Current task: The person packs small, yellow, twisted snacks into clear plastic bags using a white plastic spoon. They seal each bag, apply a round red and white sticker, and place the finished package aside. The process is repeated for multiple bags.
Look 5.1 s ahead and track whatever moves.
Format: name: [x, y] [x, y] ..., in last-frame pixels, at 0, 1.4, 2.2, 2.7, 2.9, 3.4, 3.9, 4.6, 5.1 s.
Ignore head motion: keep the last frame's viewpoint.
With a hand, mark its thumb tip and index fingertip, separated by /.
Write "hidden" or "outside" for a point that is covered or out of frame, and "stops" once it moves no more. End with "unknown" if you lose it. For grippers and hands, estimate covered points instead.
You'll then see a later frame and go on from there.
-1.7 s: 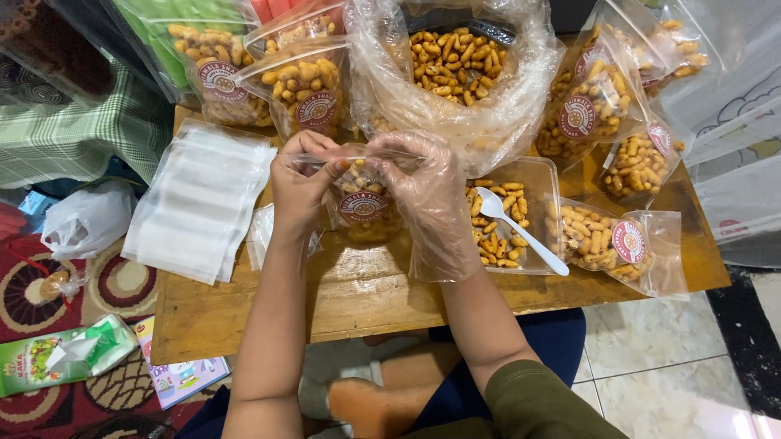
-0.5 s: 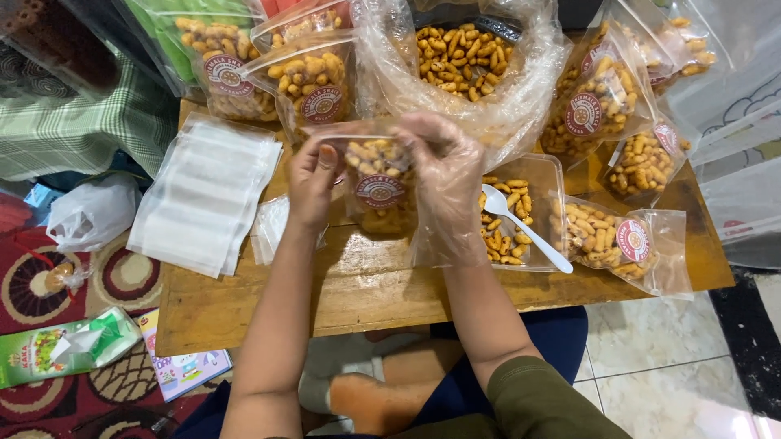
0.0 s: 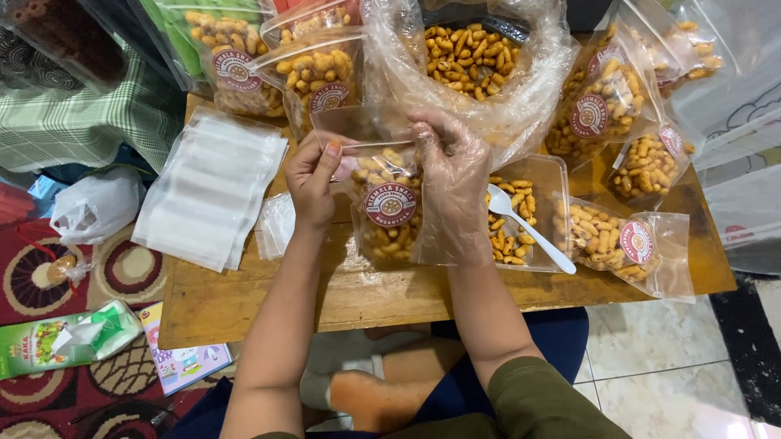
filled snack bag with round sticker: [386, 195] [403, 189] [333, 158] [228, 100] stops
stack of empty clear bags: [210, 189] [249, 233] [239, 230] stops
left hand: [337, 140]/[353, 150] [271, 192]/[205, 177] [338, 179]/[305, 139] [236, 114]/[191, 79] [231, 111]/[173, 78] [253, 169]/[227, 139] [295, 260]/[258, 211] [290, 258]/[257, 215] [246, 264]/[246, 222]
right hand: [416, 121]/[407, 114] [428, 131]/[414, 122] [469, 123]/[440, 95] [477, 114]/[439, 91] [478, 110]/[439, 89] [469, 114]/[436, 96] [313, 220]/[308, 203] [312, 245]/[303, 210] [292, 206]/[290, 208]

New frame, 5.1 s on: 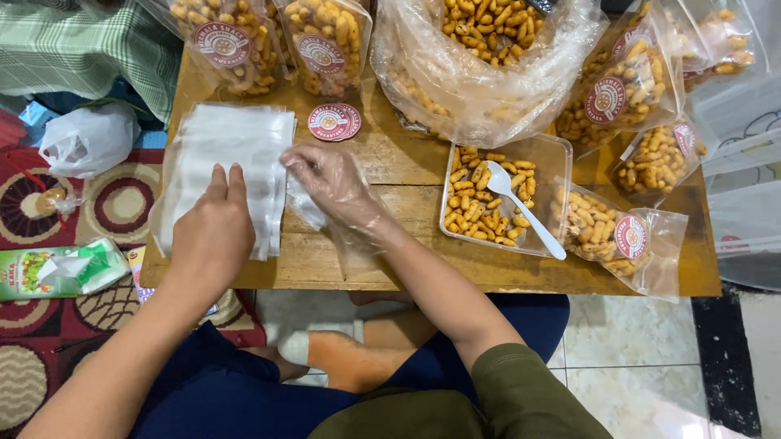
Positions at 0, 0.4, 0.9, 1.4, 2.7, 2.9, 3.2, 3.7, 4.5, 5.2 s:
single empty clear zip bag: [227, 179] [298, 176] [315, 188] [317, 186] [313, 195] [313, 195] [316, 196] [323, 193] stops
left hand: [230, 213]/[234, 170] [336, 235]/[332, 201] [236, 141]/[240, 116] [250, 139]/[248, 128] [291, 168]/[256, 127] [291, 171]/[253, 131] [291, 161]/[259, 128] [292, 154]/[269, 118] [295, 163]/[269, 119] [300, 166]/[266, 127]
right hand: [281, 157]/[280, 161] [302, 156]/[290, 130] [298, 154]/[282, 152] [305, 145]/[286, 149] [297, 151]/[283, 152] [296, 156]/[282, 158] [296, 153]/[283, 154] [303, 142]/[289, 144] [298, 147]/[288, 149] [299, 142]/[289, 150]

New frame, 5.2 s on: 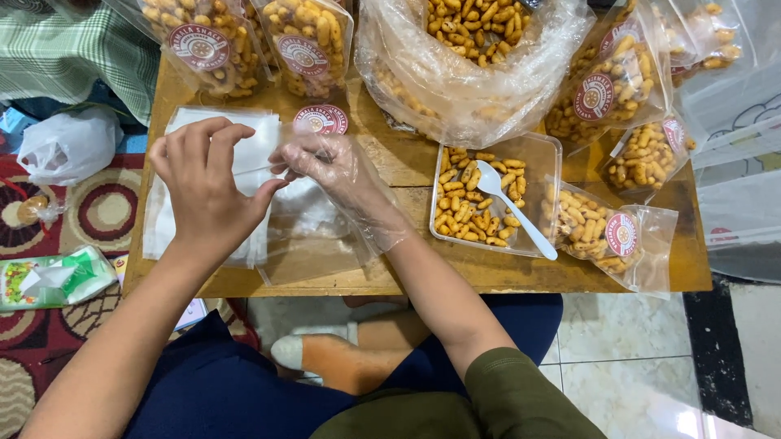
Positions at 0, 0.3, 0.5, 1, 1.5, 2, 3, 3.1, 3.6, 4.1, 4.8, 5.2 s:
single empty clear zip bag: [310, 205] [309, 206] [309, 206] [312, 209] [319, 224] [319, 240] [324, 250] [325, 249] [259, 224] [170, 170] [199, 198] [196, 213]
left hand: [284, 173]/[246, 134] [285, 177]/[243, 137] [279, 179]/[241, 138] [274, 169]/[249, 133] [263, 180]/[263, 167] [263, 171]/[272, 172] [275, 202]/[271, 177] [282, 205]/[284, 192] [219, 197]/[236, 188] [79, 223]/[94, 224] [274, 187]/[269, 187] [274, 186]/[278, 193]
right hand: [280, 150]/[271, 158] [277, 157]/[270, 163] [277, 159]/[269, 165] [279, 155]/[270, 162] [282, 154]/[273, 139] [270, 169]/[271, 165] [271, 178]/[281, 184] [272, 181]/[279, 184] [264, 187]/[269, 116] [274, 164]/[285, 162] [268, 184]/[242, 144] [276, 171]/[253, 156]

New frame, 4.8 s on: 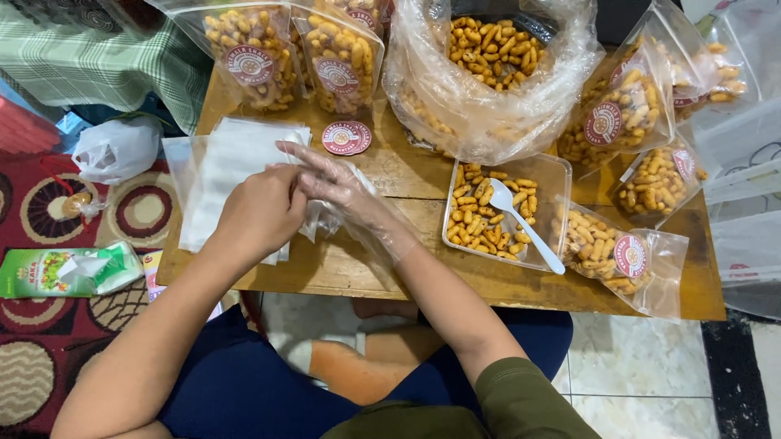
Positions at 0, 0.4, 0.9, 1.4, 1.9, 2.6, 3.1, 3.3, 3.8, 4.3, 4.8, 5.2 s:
single empty clear zip bag: [238, 189] [232, 204] [234, 211] [236, 220] [238, 219] [245, 217] [256, 214] [259, 213] [259, 212] [256, 209] [226, 197] [230, 174]
left hand: [303, 184]/[298, 185] [303, 184]/[305, 192] [301, 175]/[300, 189] [305, 177]/[305, 192] [308, 176]/[305, 195] [313, 174]/[309, 196] [314, 174]/[312, 197] [314, 176]/[315, 197] [314, 179]/[310, 200] [320, 182]/[313, 203] [315, 191]/[302, 217] [305, 195]/[298, 210]
right hand: [299, 179]/[279, 145] [306, 172]/[287, 157] [306, 178]/[289, 174] [309, 175]/[292, 170] [313, 168]/[300, 169] [318, 163]/[303, 161] [316, 164]/[302, 158] [313, 164]/[303, 159] [314, 165]/[302, 162] [314, 158]/[302, 155] [302, 170]/[300, 161] [300, 165]/[299, 157]

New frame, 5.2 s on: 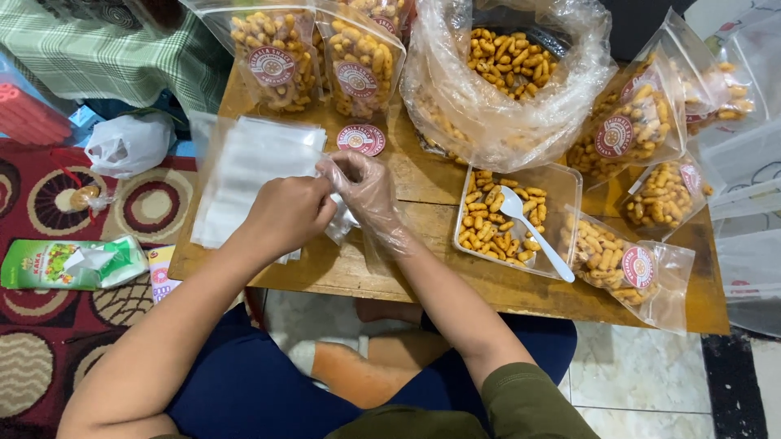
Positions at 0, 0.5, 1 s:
single empty clear zip bag: [254, 171] [267, 155] [282, 147]
left hand: [325, 195]/[317, 210] [320, 179]/[315, 193] [308, 181]/[302, 202]
right hand: [322, 165]/[322, 157] [312, 183]/[315, 159] [310, 181]/[313, 166]

